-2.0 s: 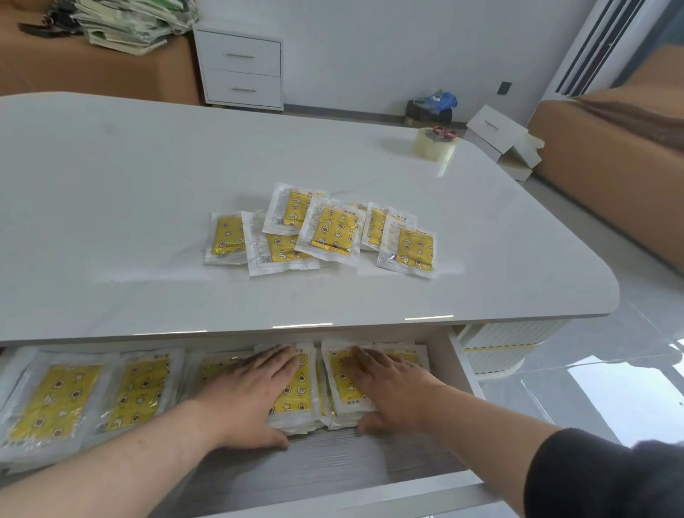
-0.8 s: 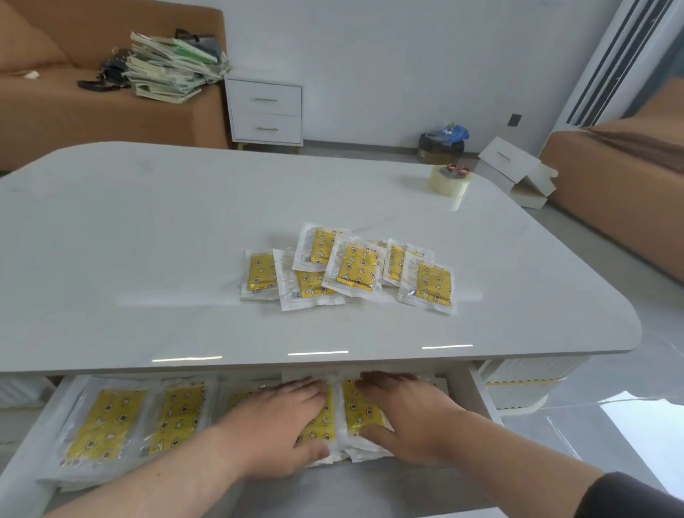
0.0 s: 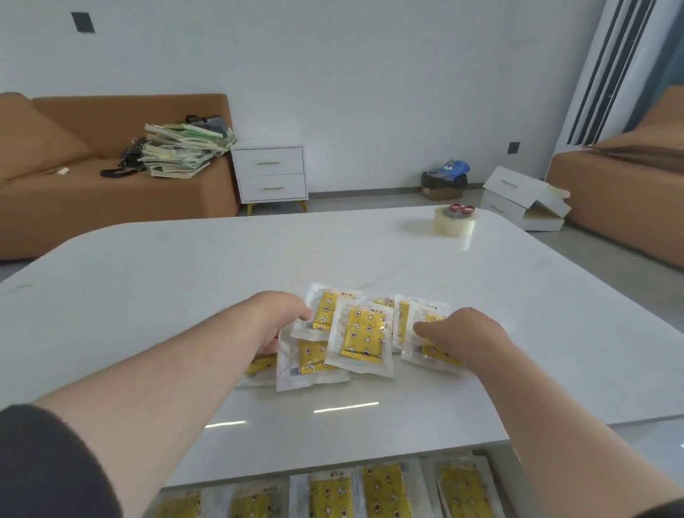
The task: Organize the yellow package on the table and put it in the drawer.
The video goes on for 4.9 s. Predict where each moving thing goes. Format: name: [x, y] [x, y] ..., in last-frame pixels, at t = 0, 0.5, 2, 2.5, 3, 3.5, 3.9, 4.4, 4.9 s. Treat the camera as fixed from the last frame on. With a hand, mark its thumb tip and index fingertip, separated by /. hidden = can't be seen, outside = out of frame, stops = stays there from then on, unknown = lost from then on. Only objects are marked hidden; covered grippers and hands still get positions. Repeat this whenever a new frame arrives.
yellow packet in clear wrapper: [363, 334] [363, 334] [366, 364] [371, 340] [403, 346] [477, 459] outside [477, 495] [474, 498]
yellow packet in clear wrapper: [329, 311] [346, 305] [309, 321] [293, 318] [246, 336] outside outside outside [381, 505]
yellow packet in clear wrapper: [311, 357] [311, 352] [282, 359] [268, 359] [210, 403] outside outside outside outside
yellow packet in clear wrapper: [436, 337] [432, 327] [416, 317] stops
left hand: [311, 319]/[297, 322] [321, 309]/[310, 312] [306, 333]/[290, 310] [290, 330]/[283, 310] [236, 358]/[256, 335] outside/[328, 504] outside outside/[360, 517] outside/[363, 496]
right hand: [431, 330]/[450, 342] [418, 341]/[454, 326] [378, 365]/[394, 353] [363, 354]/[372, 345] [411, 348]/[399, 338] [488, 458]/[468, 455] outside [502, 493]/[491, 487] [503, 497]/[497, 481]

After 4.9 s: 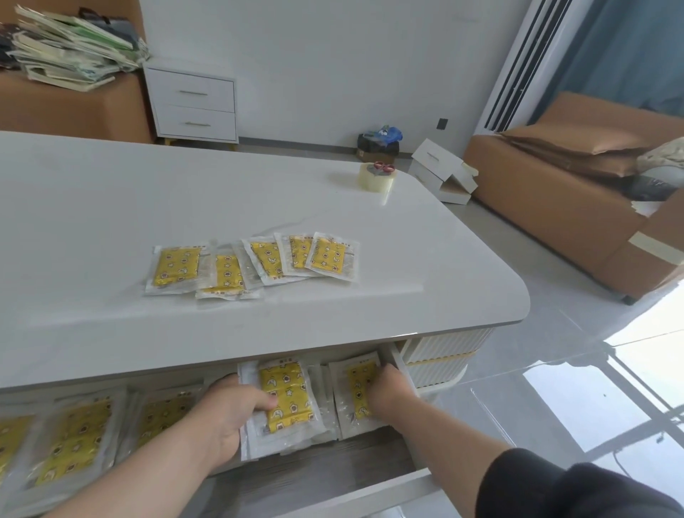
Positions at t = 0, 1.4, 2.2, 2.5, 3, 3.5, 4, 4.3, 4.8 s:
yellow packet in clear wrapper: [285, 398] [268, 398] [297, 413] [302, 410] [314, 392] [305, 399] [304, 404] stops
yellow packet in clear wrapper: [253, 433] [235, 431] [255, 446] [256, 430] [246, 414] stops
left hand: [287, 410]/[271, 393] [265, 411]/[260, 396] [285, 435]/[289, 397] [286, 431]/[288, 407] [254, 413]/[256, 392] [255, 426]/[247, 410] [259, 429]/[254, 406] [260, 437]/[258, 398] [272, 443]/[264, 389]
right hand: [381, 387]/[379, 379] [357, 443]/[345, 364] [303, 386]/[304, 404] [309, 415]/[305, 406] [311, 388]/[320, 382] [314, 386]/[329, 369] [298, 445]/[290, 390] [298, 443]/[290, 388] [290, 447]/[290, 378]

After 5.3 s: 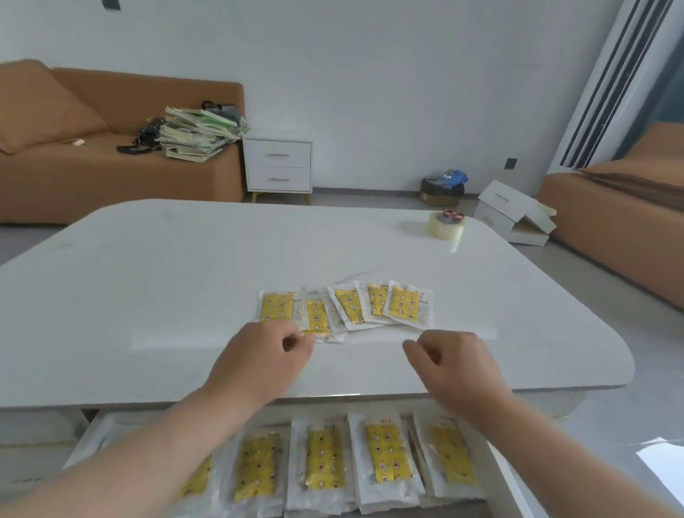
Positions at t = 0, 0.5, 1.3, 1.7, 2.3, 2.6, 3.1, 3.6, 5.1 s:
yellow packet in clear wrapper: [405, 304] [407, 301] [382, 293] [373, 295] [368, 307] [370, 311] [361, 316] [368, 308] [254, 467]
small bunch of yellow packets: [294, 311] [298, 311] [308, 319] [301, 323] [295, 319] [294, 319] [293, 317] [278, 312] [161, 388]
small stack of yellow packets: [360, 303] [360, 303] [344, 303] [342, 309] [338, 318] [334, 320] [327, 318] stops
left hand: [310, 335]/[292, 359] [294, 296]/[258, 300] [317, 316]/[279, 302] [314, 331]/[286, 313] [301, 331]/[277, 312] [305, 337]/[280, 319] [312, 335]/[288, 324] [299, 315]/[279, 317] [163, 396]/[163, 389]
right hand: [406, 343]/[439, 374] [407, 301]/[420, 314] [358, 297]/[381, 291] [352, 304]/[373, 296] [364, 303]/[379, 296] [355, 311]/[380, 309] [342, 317]/[371, 313] [352, 306]/[374, 303] [249, 464]/[287, 441]

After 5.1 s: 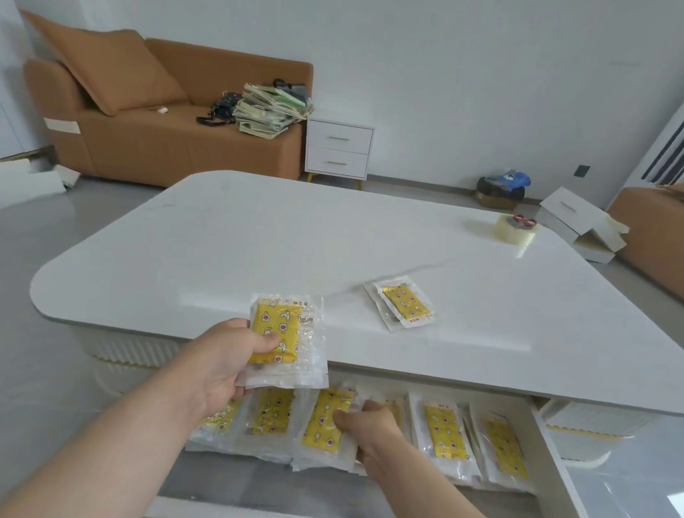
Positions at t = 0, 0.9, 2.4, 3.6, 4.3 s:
small bunch of yellow packets: [282, 337] [274, 329] [280, 324] [395, 393] [386, 410]
left hand: [281, 345]/[280, 339] [274, 336]/[273, 331] [280, 330]/[278, 324] [390, 393]/[391, 393] [379, 409]/[372, 403]
right hand: [327, 417]/[353, 405] [330, 401]/[357, 391] [296, 452]/[318, 387] [407, 391]/[402, 384] [393, 406]/[403, 400]

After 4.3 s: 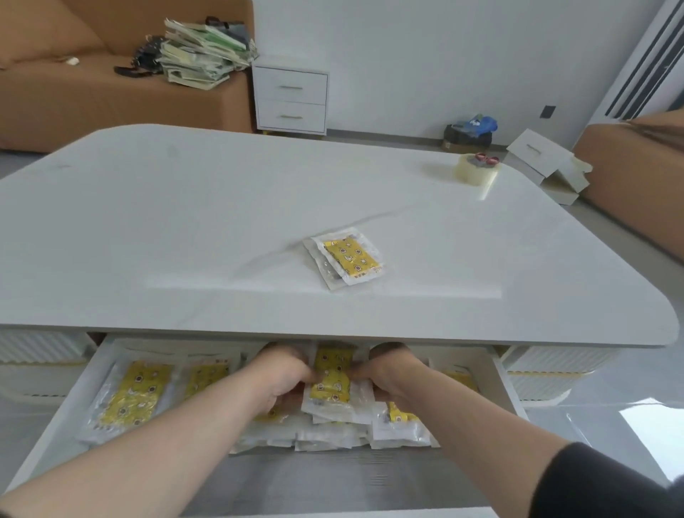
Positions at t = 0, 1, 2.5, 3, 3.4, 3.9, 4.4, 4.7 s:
small bunch of yellow packets: [335, 379] [332, 395] stops
small stack of yellow packets: [348, 257] [348, 257] [348, 257] [348, 257] [349, 256] [356, 263] [347, 249] [314, 334]
left hand: [325, 379]/[317, 374] [310, 391]/[306, 386] [348, 406]/[347, 367] [357, 317]/[334, 343] [317, 239]/[315, 245] [345, 257]/[341, 252] [340, 250]/[337, 237] [293, 329]/[295, 324]
right hand: [342, 374]/[355, 365] [355, 374]/[358, 367] [388, 406]/[387, 367] [388, 319]/[410, 351] [382, 246]/[394, 250] [359, 256]/[375, 256] [350, 247]/[350, 243] [325, 325]/[325, 323]

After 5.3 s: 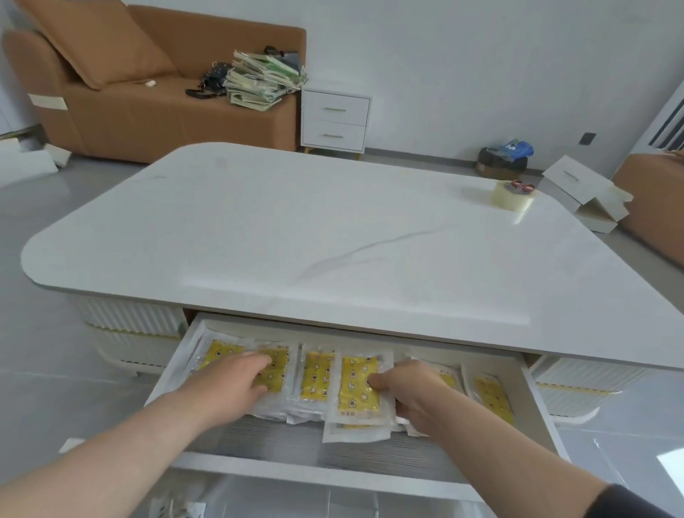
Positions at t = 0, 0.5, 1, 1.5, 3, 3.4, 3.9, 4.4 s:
small stack of yellow packets: [359, 390] [320, 371] [314, 376] [317, 371] stops
left hand: [270, 383]/[275, 362] [276, 381]/[281, 347] [275, 382]/[281, 350] [278, 381]/[280, 345] [278, 377]/[284, 344] [278, 377]/[285, 346] [298, 365]/[295, 335] [400, 386]/[405, 354]
right hand: [363, 387]/[374, 384] [323, 357]/[334, 359] [324, 360]/[328, 347] [307, 416]/[314, 370] [311, 378]/[320, 349] [311, 378]/[319, 350] [338, 381]/[339, 352] [461, 398]/[459, 374]

